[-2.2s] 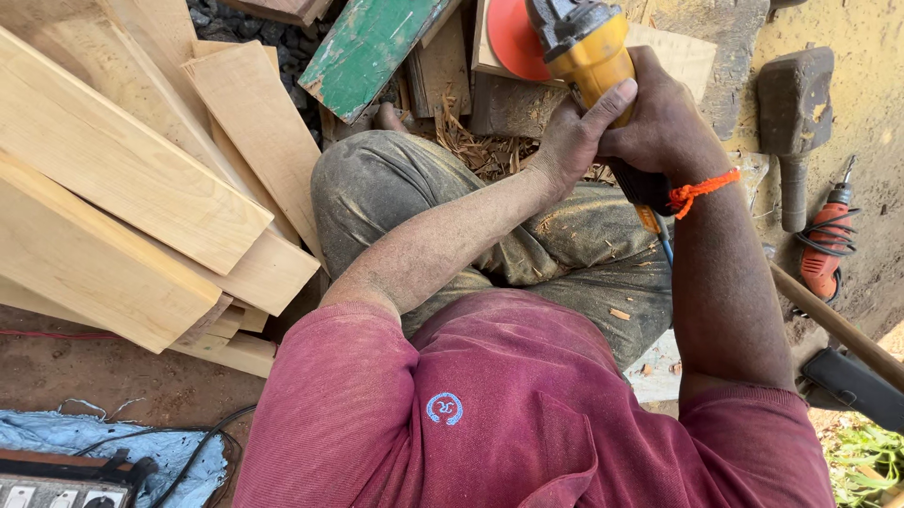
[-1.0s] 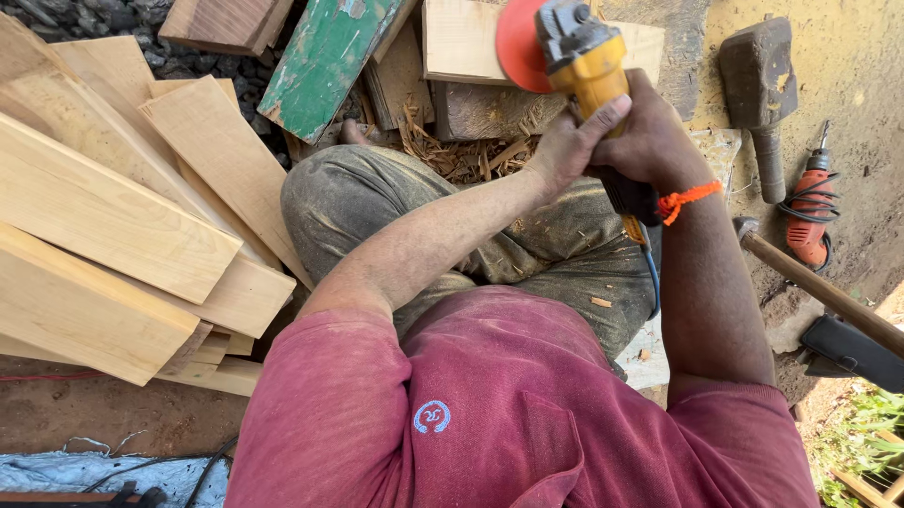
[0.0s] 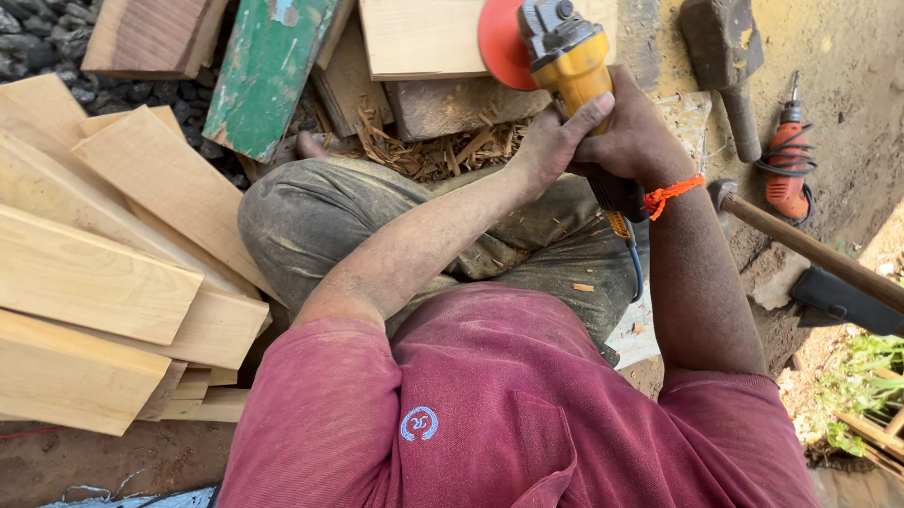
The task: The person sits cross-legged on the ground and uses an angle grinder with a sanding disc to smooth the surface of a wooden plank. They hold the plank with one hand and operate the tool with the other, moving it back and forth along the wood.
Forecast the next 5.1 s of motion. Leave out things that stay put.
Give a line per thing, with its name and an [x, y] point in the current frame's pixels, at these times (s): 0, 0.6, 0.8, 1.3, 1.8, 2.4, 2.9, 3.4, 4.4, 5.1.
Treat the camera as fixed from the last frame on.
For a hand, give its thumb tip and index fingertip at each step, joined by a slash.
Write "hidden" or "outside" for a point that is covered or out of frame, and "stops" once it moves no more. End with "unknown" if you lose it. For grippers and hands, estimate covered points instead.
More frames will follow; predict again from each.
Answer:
yellow angle grinder with red disc: [582, 85] [583, 107] [623, 118] [566, 58] [606, 68] [653, 99] [651, 76] [638, 108] [575, 105] [524, 65]
left hand: [602, 105]/[604, 104] [603, 123]/[603, 110] [638, 128]/[634, 126] [584, 76]/[584, 84] [624, 80]/[618, 96] [672, 108]/[661, 125] [672, 87]/[648, 116] [657, 117]/[645, 128] [589, 116]/[591, 112] [538, 79]/[540, 80]
right hand: [565, 152]/[591, 81] [570, 161]/[601, 96] [592, 167]/[630, 103] [562, 127]/[588, 63] [593, 132]/[619, 73] [627, 152]/[658, 98] [628, 134]/[654, 85] [611, 159]/[648, 115] [553, 162]/[589, 101] [516, 130]/[543, 65]

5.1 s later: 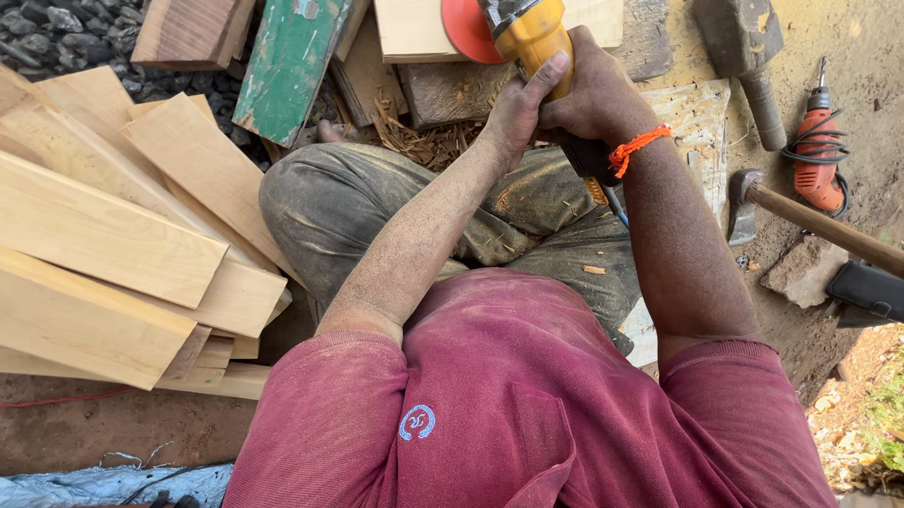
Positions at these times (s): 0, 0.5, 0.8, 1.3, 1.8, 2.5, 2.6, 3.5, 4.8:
yellow angle grinder with red disc: [544, 51] [649, 70] [673, 81] [560, 82] [510, 53] [656, 73] [665, 80] [477, 37] [654, 99]
left hand: [557, 62]/[561, 66] [667, 74]/[661, 86] [690, 90]/[670, 108] [573, 88]/[579, 89] [521, 61]/[529, 63] [676, 74]/[661, 102] [683, 83]/[667, 112] [491, 51]/[509, 62] [674, 106]/[656, 119]
right hand: [537, 116]/[563, 50] [626, 128]/[659, 65] [641, 135]/[680, 87] [546, 139]/[581, 82] [505, 116]/[530, 48] [630, 126]/[667, 76] [637, 131]/[675, 85] [488, 107]/[508, 33] [628, 148]/[658, 100]

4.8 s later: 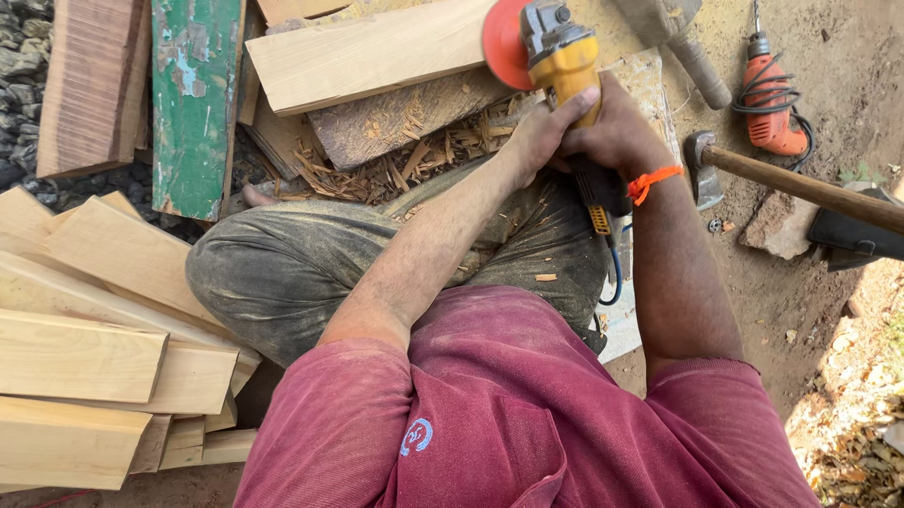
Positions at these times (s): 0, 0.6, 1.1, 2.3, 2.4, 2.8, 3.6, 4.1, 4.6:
yellow angle grinder with red disc: [573, 85] [435, 87] [412, 67] [568, 93] [557, 87] [405, 63] [487, 60] [556, 69] [445, 91]
left hand: [588, 90]/[586, 101] [445, 95]/[465, 89] [420, 80]/[449, 87] [583, 100]/[581, 122] [568, 91]/[573, 116] [415, 77]/[443, 78] [496, 64]/[511, 83] [566, 68]/[568, 96] [456, 105]/[473, 100]
right hand: [557, 139]/[580, 84] [446, 145]/[460, 79] [427, 137]/[437, 66] [544, 148]/[567, 97] [529, 140]/[554, 86] [425, 132]/[434, 62] [489, 124]/[508, 60] [537, 122]/[561, 60] [452, 152]/[471, 86]

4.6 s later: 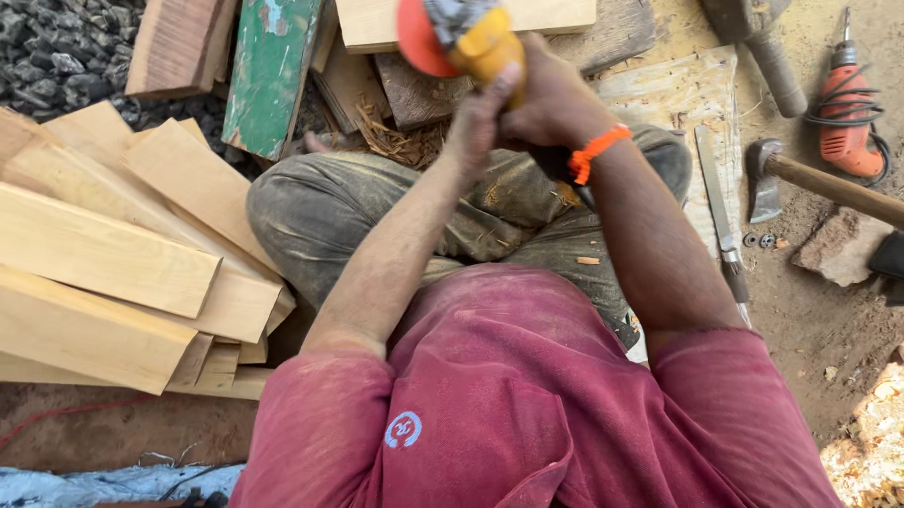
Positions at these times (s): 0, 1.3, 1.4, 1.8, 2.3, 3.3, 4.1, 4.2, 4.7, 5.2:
yellow angle grinder with red disc: [494, 62] [623, 65] [623, 61] [640, 82] [684, 73] [685, 91] [612, 80] [563, 69] [451, 55] [472, 61]
short pale wooden plank: [469, 14] [469, 14] [469, 14] [469, 14] [469, 14] [475, 40] [445, 9] [439, 4] outside outside
left hand: [507, 75]/[519, 75] [642, 62]/[634, 92] [640, 71]/[629, 92] [658, 88]/[645, 92] [443, 76]/[418, 71] [360, 58]/[340, 43] [360, 51]/[329, 1] [362, 50]/[331, 0] [376, 49]/[342, 5] [366, 51]/[339, 4]
right hand: [496, 125]/[521, 59] [602, 115]/[632, 64] [601, 122]/[632, 70] [606, 126]/[631, 77] [672, 111]/[662, 62] [702, 102]/[663, 55] [593, 115]/[596, 54] [547, 114]/[551, 43] [453, 97]/[457, 28] [471, 106]/[482, 33]

